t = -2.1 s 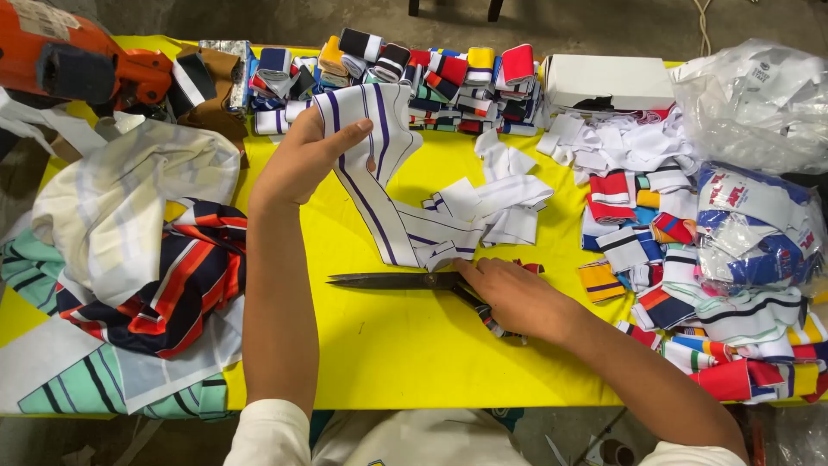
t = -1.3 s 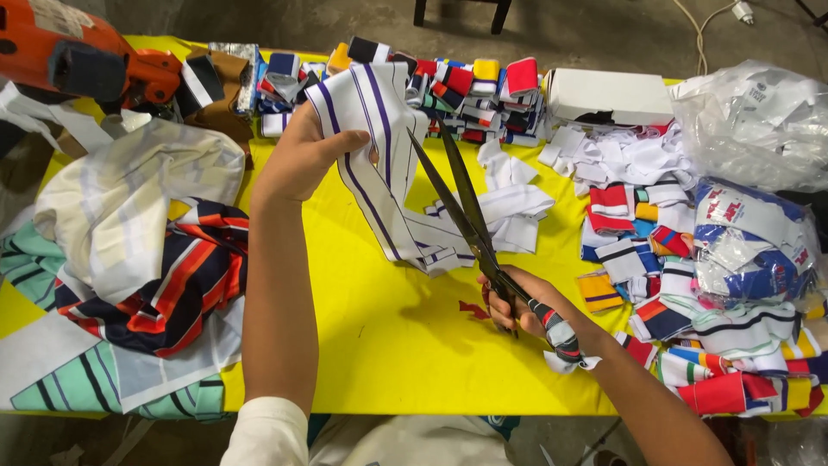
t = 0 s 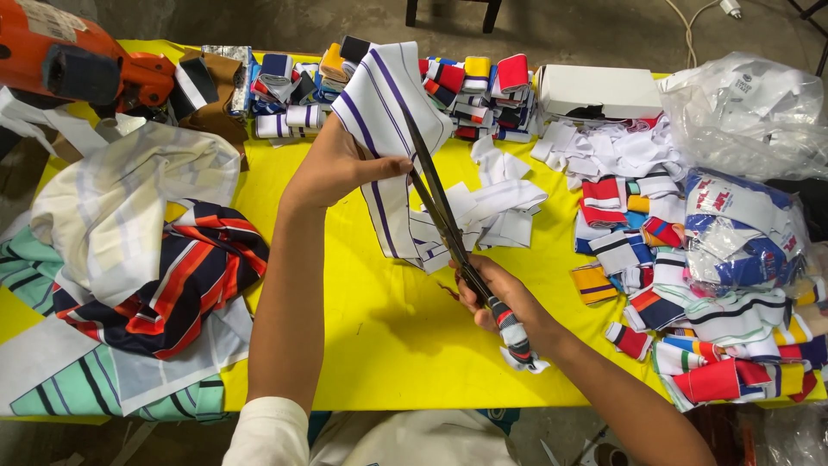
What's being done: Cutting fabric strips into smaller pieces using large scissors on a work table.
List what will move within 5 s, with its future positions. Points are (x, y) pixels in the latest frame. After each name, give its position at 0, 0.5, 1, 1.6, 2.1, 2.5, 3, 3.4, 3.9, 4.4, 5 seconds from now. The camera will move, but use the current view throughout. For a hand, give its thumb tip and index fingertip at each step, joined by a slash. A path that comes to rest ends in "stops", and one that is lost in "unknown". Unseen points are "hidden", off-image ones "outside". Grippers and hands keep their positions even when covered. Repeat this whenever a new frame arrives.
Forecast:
large black scissors with cloth-wrapped handles: (458, 250) (422, 211) (409, 217) (415, 203) (411, 214) (415, 213) (420, 210) stops
white fabric strip with purple stripes: (388, 142) (371, 146) (374, 155) (386, 145) (383, 153) (383, 140) stops
left hand: (417, 174)/(391, 101) (401, 174)/(369, 102) (346, 89)/(361, 104) (379, 94)/(375, 92) (363, 90)/(369, 93) (346, 89)/(349, 67) (355, 94)/(343, 61) (350, 97)/(328, 65) (346, 97)/(321, 70) stops
right hand: (463, 319)/(454, 273) (423, 281)/(423, 242) (414, 273)/(408, 239) (426, 262)/(406, 229) (416, 277)/(407, 236) (423, 279)/(412, 239) (438, 278)/(414, 236) (440, 281)/(419, 233) (431, 272)/(420, 235) (425, 266)/(419, 236) (424, 269)/(418, 242)

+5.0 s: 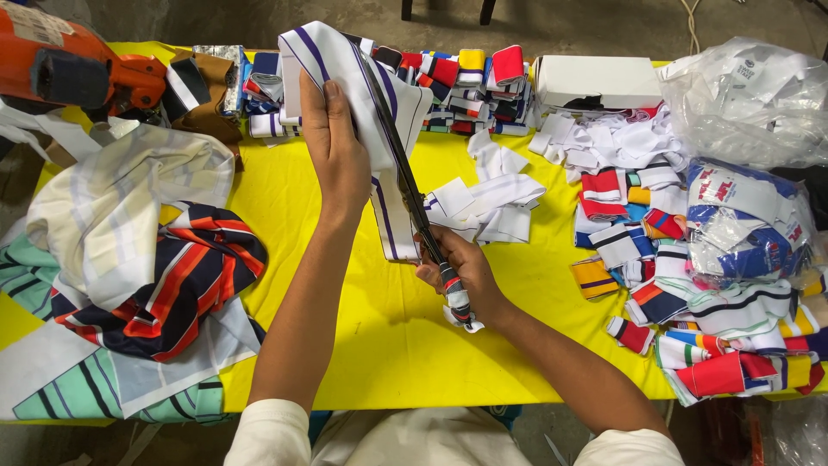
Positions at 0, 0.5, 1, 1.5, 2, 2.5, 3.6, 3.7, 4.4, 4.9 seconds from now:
white fabric strip with purple stripes: (378, 133) (385, 135) (363, 150) (359, 138) (398, 177) (395, 173) (383, 191) (383, 191) (397, 148) (390, 155)
left hand: (336, 94)/(309, 66) (357, 90)/(364, 75) (329, 76)/(340, 82) (351, 84)/(343, 63) (397, 97)/(379, 99) (373, 112)/(380, 110) (388, 112)/(391, 147) (375, 106)/(385, 140) (385, 92)/(383, 86) (371, 92)/(381, 106)
right hand: (419, 266)/(414, 239) (423, 267)/(417, 243) (419, 280)/(404, 246) (424, 274)/(400, 241) (434, 260)/(415, 230) (429, 243)/(417, 238) (412, 254)/(416, 264) (414, 257)/(413, 254) (408, 266)/(409, 251) (421, 263)/(405, 237)

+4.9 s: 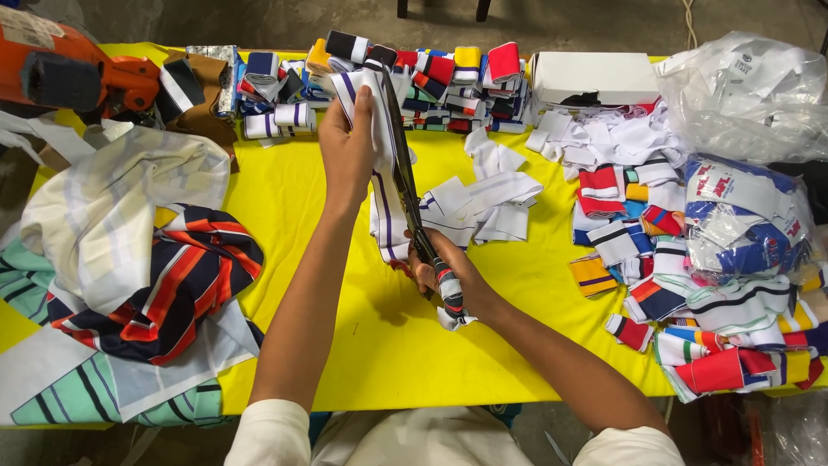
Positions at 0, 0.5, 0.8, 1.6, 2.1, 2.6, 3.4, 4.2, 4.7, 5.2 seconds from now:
large black scissors with cloth-wrapped handles: (410, 207) (413, 206) (417, 204) (420, 202) (418, 201) (417, 201) (418, 202) (451, 251) (435, 285) (435, 285)
white fabric strip with purple stripes: (384, 155) (389, 144) (399, 135) (395, 130) (393, 129) (391, 128) (390, 129) (333, 154) (361, 147) (425, 156)
left hand: (365, 92)/(374, 106) (365, 100)/(381, 98) (381, 102)/(379, 82) (368, 101)/(370, 76) (364, 103)/(363, 74) (359, 102)/(357, 73) (356, 102)/(354, 74) (282, 73)/(301, 78) (383, 123)/(346, 62) (418, 167)/(418, 110)
right hand: (417, 264)/(401, 238) (426, 279)/(400, 231) (433, 281)/(403, 233) (438, 278)/(409, 232) (425, 264)/(417, 232) (424, 265)/(414, 235) (420, 262)/(413, 241) (476, 315)/(478, 245) (450, 280)/(449, 215) (449, 164)/(446, 155)

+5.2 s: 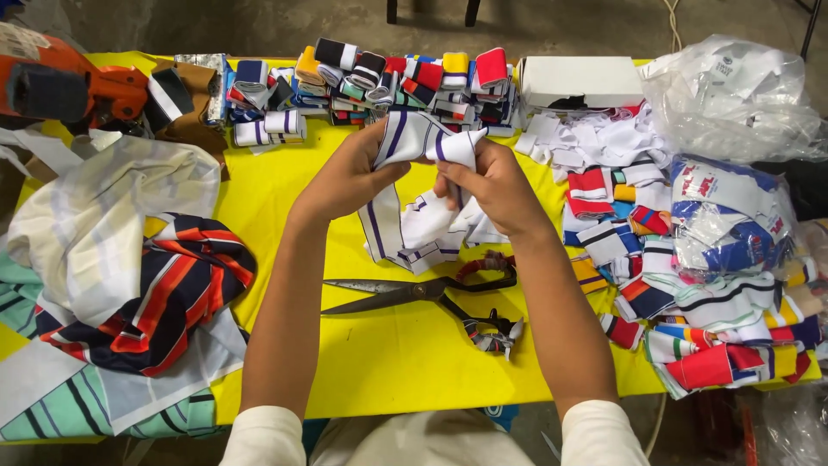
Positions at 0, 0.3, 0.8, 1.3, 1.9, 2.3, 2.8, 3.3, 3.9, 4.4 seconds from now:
large black scissors with cloth-wrapped handles: (427, 290) (427, 290) (427, 290) (427, 290) (427, 290) (429, 287) (429, 287) (429, 279) (430, 274) (438, 247)
white fabric strip with purple stripes: (414, 162) (414, 180) (424, 188) (436, 181) (400, 190) (371, 213) (374, 218) (369, 197) (375, 209) (350, 190)
left hand: (407, 173)/(407, 117) (429, 149)/(424, 129) (434, 154)/(431, 137) (440, 151)/(436, 127) (391, 140)/(348, 111) (354, 146)/(351, 168) (354, 169)/(353, 177) (355, 145)/(310, 116) (338, 182)/(337, 175) (328, 131)/(327, 132)
right hand: (438, 169)/(435, 161) (439, 177)/(429, 170) (450, 153)/(440, 140) (454, 145)/(443, 135) (474, 334)/(452, 277) (484, 306)/(463, 283) (490, 293)/(451, 272) (486, 282)/(449, 264) (488, 276)/(447, 260) (508, 278)/(454, 247)

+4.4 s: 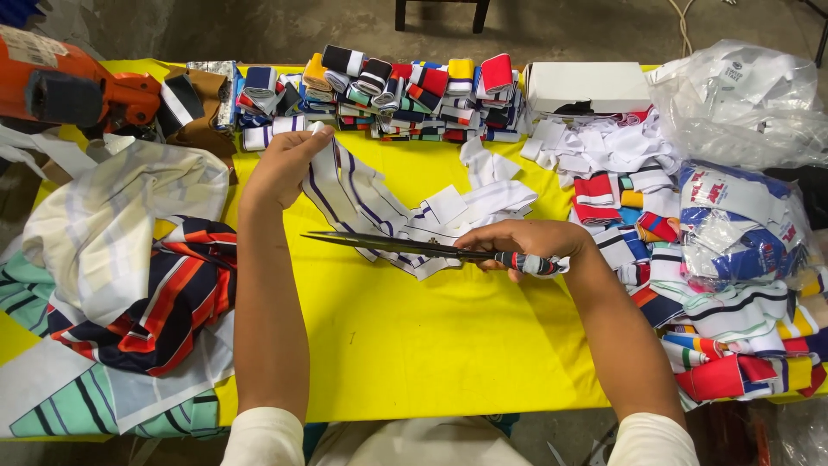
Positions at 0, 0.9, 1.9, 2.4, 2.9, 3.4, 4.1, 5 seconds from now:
large black scissors with cloth-wrapped handles: (440, 251) (410, 209) (414, 192) (401, 213) (403, 208) (396, 212) (393, 223) (401, 209)
white fabric strip with purple stripes: (354, 194) (296, 152) (352, 147) (359, 174) (372, 152) (369, 166) (366, 186) (373, 152)
left hand: (333, 136)/(333, 137) (279, 92)/(251, 68) (374, 115)/(331, 76) (338, 94)/(354, 124) (339, 96)/(375, 114) (345, 101)/(367, 128) (325, 102)/(351, 131) (325, 98)/(367, 116)
right hand: (511, 284)/(457, 252) (448, 267)/(414, 236) (450, 261)/(411, 223) (417, 297)/(413, 242) (407, 287)/(409, 248) (403, 283)/(405, 250) (399, 298)/(399, 253) (397, 294)/(403, 248)

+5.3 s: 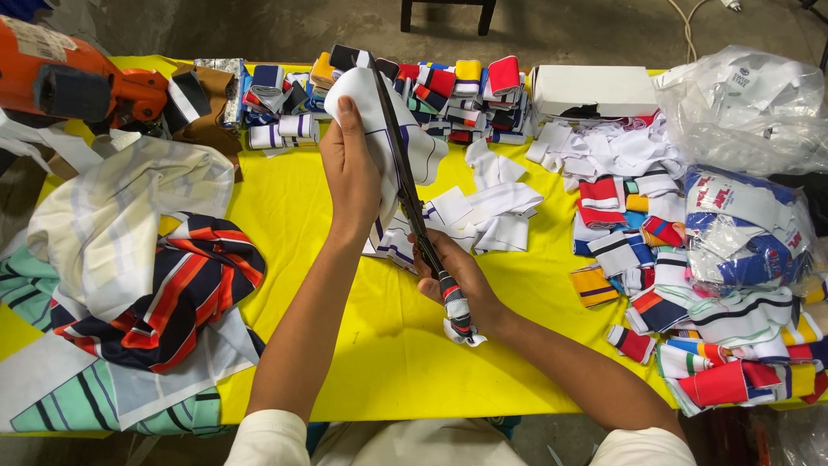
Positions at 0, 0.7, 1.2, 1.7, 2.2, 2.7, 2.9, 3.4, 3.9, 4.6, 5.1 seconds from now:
large black scissors with cloth-wrapped handles: (410, 205) (412, 206) (423, 198) (428, 197) (430, 198) (442, 195) (455, 209) (413, 273) (397, 290) stops
white fabric strip with purple stripes: (388, 153) (389, 152) (399, 156) (405, 162) (408, 161) (417, 169) (392, 182) (290, 215) (346, 223) (484, 146) (442, 205)
left hand: (341, 103)/(382, 117) (342, 103)/(380, 117) (367, 111)/(404, 126) (374, 125)/(408, 138) (382, 120)/(416, 129) (408, 125)/(437, 151) (378, 112)/(378, 157) (188, 94)/(228, 109) (384, 141)/(404, 130) (412, 192)/(419, 181) (449, 189)/(448, 210)
right hand: (407, 285)/(410, 243) (414, 275)/(412, 245) (412, 277)/(416, 245) (406, 281)/(414, 246) (421, 266)/(420, 239) (430, 253)/(428, 236) (444, 257)/(443, 232) (438, 334)/(440, 272) (421, 256)/(426, 193) (674, 81)/(663, 80) (423, 211)/(419, 157)

